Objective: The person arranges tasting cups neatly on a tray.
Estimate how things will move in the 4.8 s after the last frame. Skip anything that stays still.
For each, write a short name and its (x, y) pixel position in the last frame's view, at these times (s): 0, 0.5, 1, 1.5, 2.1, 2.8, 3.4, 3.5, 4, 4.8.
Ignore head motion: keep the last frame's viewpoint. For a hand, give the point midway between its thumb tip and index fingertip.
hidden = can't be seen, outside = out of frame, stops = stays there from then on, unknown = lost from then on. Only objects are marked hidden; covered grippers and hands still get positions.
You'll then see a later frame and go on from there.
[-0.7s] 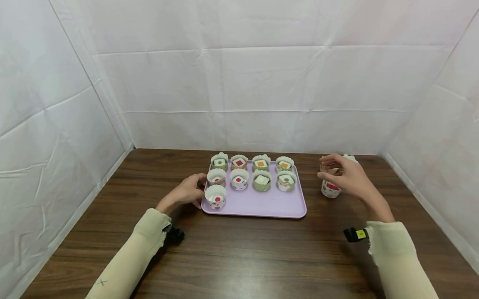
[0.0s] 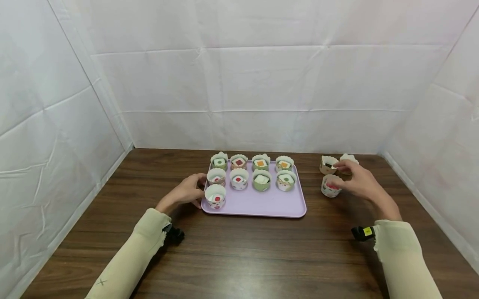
white floral paper cup with red sushi: (332, 186) (332, 186) (332, 186) (332, 186) (333, 186) (333, 182) (331, 178) (330, 178) (326, 176) (313, 179)
right hand: (329, 172) (325, 176) (324, 178) (327, 180) (329, 181) (328, 178) (326, 174) (325, 174) (321, 173) (309, 176)

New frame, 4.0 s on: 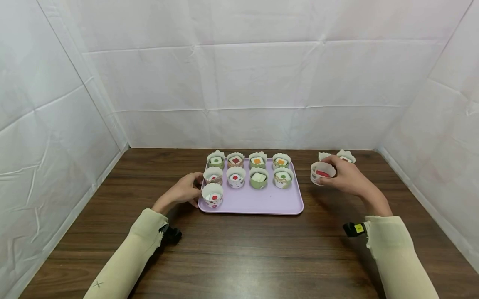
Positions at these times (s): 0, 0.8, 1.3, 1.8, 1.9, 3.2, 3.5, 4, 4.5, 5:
white floral paper cup with red sushi: (323, 174) (309, 176) (296, 176) (281, 178) (279, 178) (265, 177) (257, 180) (242, 186) (239, 192) (238, 195)
right hand: (318, 170) (306, 173) (293, 174) (277, 176) (275, 177) (261, 176) (253, 179) (240, 185) (238, 185) (236, 188)

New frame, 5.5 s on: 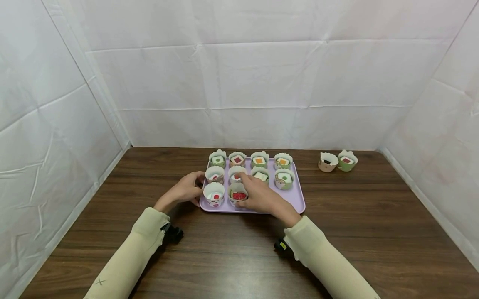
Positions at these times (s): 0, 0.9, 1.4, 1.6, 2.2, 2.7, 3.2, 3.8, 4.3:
right hand: (237, 188) (242, 187) (246, 182) (251, 180) (276, 175) (295, 170) (320, 163) (344, 155) (343, 159)

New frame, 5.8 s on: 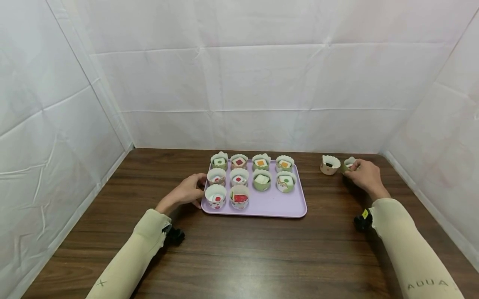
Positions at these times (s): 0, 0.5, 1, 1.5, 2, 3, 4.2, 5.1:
green paper cup with red-centered sushi roll: (351, 166) (353, 171) (351, 174) (348, 174) (343, 170) (311, 170) (271, 180) (263, 194)
right hand: (346, 170) (350, 166) (348, 168) (345, 169) (339, 165) (308, 167) (268, 175) (261, 192)

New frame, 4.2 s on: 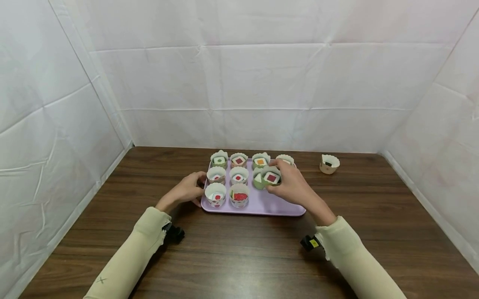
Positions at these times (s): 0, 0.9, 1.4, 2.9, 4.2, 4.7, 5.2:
green paper cup with red-centered sushi roll: (271, 179) (263, 192) (263, 195) stops
right hand: (268, 174) (261, 191) (262, 192) (261, 193) (278, 170) (300, 161) (318, 155)

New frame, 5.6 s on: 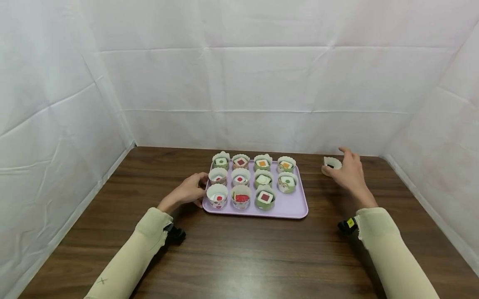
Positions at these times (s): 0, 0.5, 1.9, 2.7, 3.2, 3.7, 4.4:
peach paper cup with black-wrapped sushi: (332, 166) (331, 167) (334, 166) (333, 168) (327, 168) (321, 170) (314, 173)
right hand: (330, 156) (330, 158) (333, 162) (331, 164) (323, 165) (319, 167) (311, 170)

